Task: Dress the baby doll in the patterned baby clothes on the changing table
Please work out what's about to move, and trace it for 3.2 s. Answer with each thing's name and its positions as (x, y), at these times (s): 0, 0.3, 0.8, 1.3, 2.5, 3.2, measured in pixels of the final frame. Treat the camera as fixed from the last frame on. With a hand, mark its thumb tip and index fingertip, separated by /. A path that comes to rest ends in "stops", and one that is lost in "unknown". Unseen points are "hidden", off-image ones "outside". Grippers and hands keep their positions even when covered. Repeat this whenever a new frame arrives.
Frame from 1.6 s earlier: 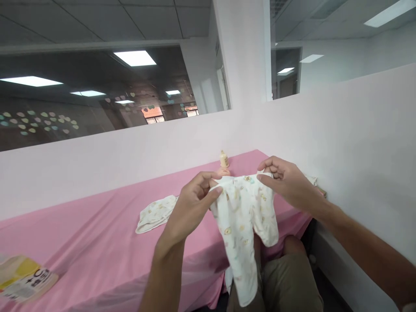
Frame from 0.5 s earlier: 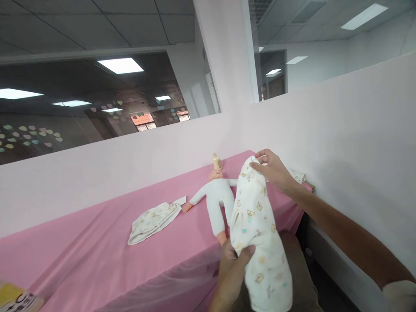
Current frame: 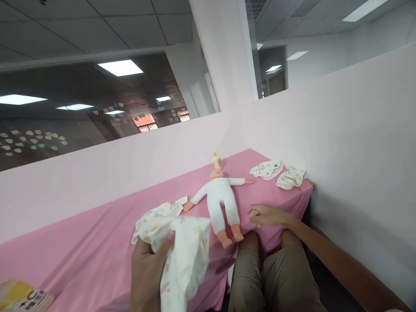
patterned baby pants: (182, 251) (145, 236) (143, 256) (142, 254) (134, 249) (134, 249)
patterned long-sleeved baby shirt: (267, 169) (267, 169) (267, 169) (267, 169) (252, 175) (220, 245)
left hand: (175, 229)/(166, 222) (148, 231)/(124, 232) (144, 254)/(107, 280) (155, 235)/(146, 237) (210, 186)/(214, 186) (206, 212)/(213, 211)
right hand: (250, 221)/(247, 217) (254, 218)/(253, 216) (261, 206)/(260, 206) (261, 179)/(257, 173) (254, 119)/(257, 121) unknown

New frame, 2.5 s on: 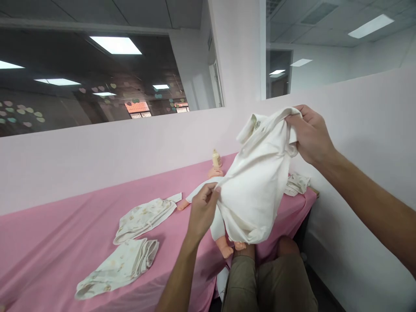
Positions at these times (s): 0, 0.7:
patterned long-sleeved baby shirt: (259, 178) (221, 254)
left hand: (220, 187)/(222, 186) (217, 219)/(223, 218)

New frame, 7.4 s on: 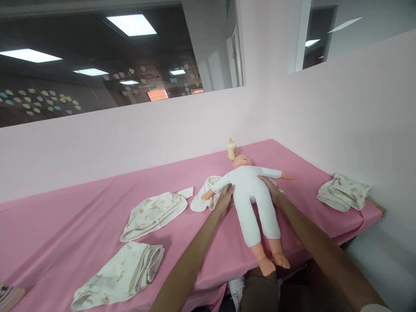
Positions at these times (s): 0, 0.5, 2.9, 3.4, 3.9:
patterned long-sleeved baby shirt: (214, 192) (218, 194) (207, 203) stops
left hand: (235, 187)/(236, 182) (205, 187)/(208, 192) (198, 191)/(194, 195) (198, 184)/(198, 189) (198, 187)/(196, 185)

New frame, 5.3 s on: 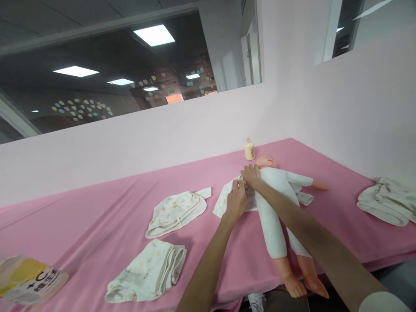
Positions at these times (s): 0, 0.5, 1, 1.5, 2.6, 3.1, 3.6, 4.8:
patterned long-sleeved baby shirt: (229, 198) (232, 193) (239, 186) (283, 184) (282, 194) (289, 190) (289, 190) (289, 183)
left hand: (241, 194)/(245, 185) (240, 194)/(240, 189) (284, 175)/(286, 168) (291, 173)/(291, 167) (301, 172)/(292, 171) (300, 174)/(291, 173) (301, 183)/(295, 179) (263, 176)/(259, 174)
right hand: (243, 177)/(243, 175) (247, 175)/(244, 174) (310, 197)/(309, 195) (330, 178)/(321, 178) (282, 179)/(286, 175) (303, 172)/(301, 171) (307, 173)/(308, 169) (295, 184)/(297, 182)

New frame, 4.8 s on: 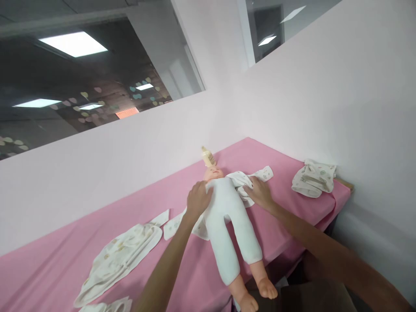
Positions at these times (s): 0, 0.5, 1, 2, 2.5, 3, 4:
patterned long-sleeved baby shirt: (239, 185) (237, 187) (236, 187) (212, 200) (215, 201) (217, 201) (215, 198)
left hand: (212, 187)/(211, 185) (202, 206)/(204, 213) unknown
right hand: (245, 186)/(247, 182) (243, 190)/(242, 193) (241, 185)/(244, 191) (220, 182)/(218, 183) (224, 181)/(219, 182) unknown

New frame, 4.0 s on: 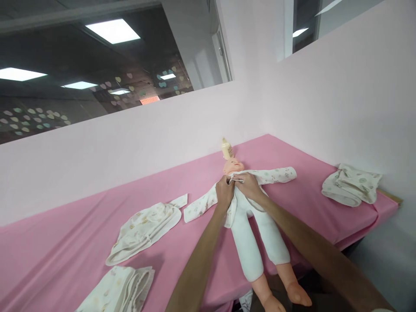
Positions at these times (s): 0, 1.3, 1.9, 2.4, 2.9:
left hand: (233, 179)/(234, 181) (228, 189)/(230, 193) (234, 189)/(237, 192) (234, 190)/(239, 194) (236, 186)/(240, 189)
right hand: (238, 182)/(231, 183) (248, 186)/(245, 188) (247, 184)/(241, 186) (244, 191)/(236, 189) (244, 194)/(235, 191)

